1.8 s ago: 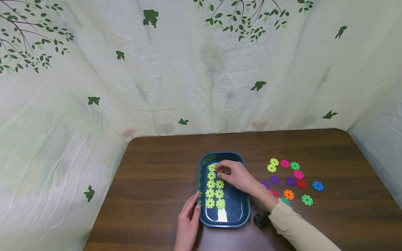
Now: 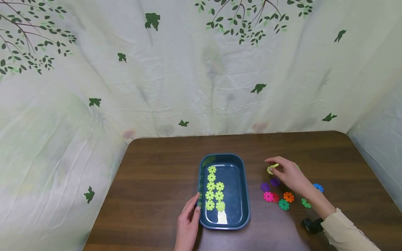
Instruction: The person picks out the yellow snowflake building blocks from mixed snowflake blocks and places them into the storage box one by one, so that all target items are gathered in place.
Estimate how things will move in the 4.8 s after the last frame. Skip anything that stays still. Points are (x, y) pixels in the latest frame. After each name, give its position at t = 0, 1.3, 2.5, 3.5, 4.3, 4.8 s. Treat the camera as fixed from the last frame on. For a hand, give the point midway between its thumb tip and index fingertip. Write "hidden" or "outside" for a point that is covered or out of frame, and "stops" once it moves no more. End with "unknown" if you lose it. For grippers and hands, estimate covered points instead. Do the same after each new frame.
yellow snowflake block: (274, 166) (273, 164) (272, 166) (261, 169) (247, 172) (236, 171)
right hand: (262, 166) (266, 163) (268, 165) (256, 168) (242, 170) (231, 169)

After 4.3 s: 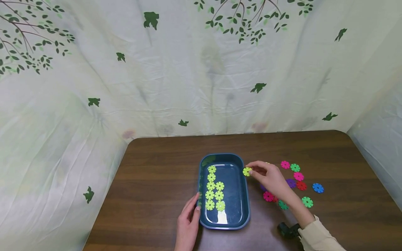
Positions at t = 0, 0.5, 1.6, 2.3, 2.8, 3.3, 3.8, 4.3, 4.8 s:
yellow snowflake block: (247, 172) (236, 171) (219, 172) (221, 174) (220, 176) stops
right hand: (242, 170) (231, 169) (213, 172) (214, 172) (214, 173) (214, 173) (213, 169) (210, 165) (217, 168)

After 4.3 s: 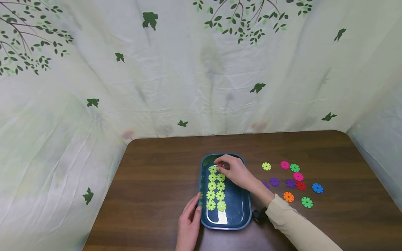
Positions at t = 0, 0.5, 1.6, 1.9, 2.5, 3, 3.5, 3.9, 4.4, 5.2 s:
yellow snowflake block: (266, 167) (266, 167) (266, 167) (266, 167) (266, 166) (266, 166) (267, 167) (264, 170) (261, 169) (247, 167)
right hand: (210, 166) (217, 168) (247, 170) (254, 167) (259, 165) (258, 165) (259, 167) (258, 169) (257, 168) (244, 165)

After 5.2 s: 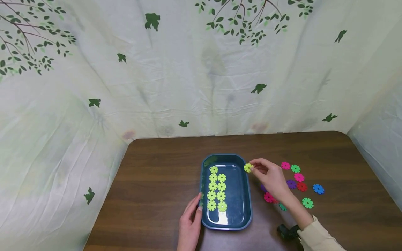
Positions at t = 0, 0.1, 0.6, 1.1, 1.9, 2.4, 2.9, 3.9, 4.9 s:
yellow snowflake block: (248, 167) (247, 168) (237, 170) (229, 168) (223, 168) (224, 168) (223, 168) stops
right hand: (245, 166) (243, 166) (233, 170) (225, 168) (217, 167) (217, 166) (216, 165) (216, 166) (213, 165)

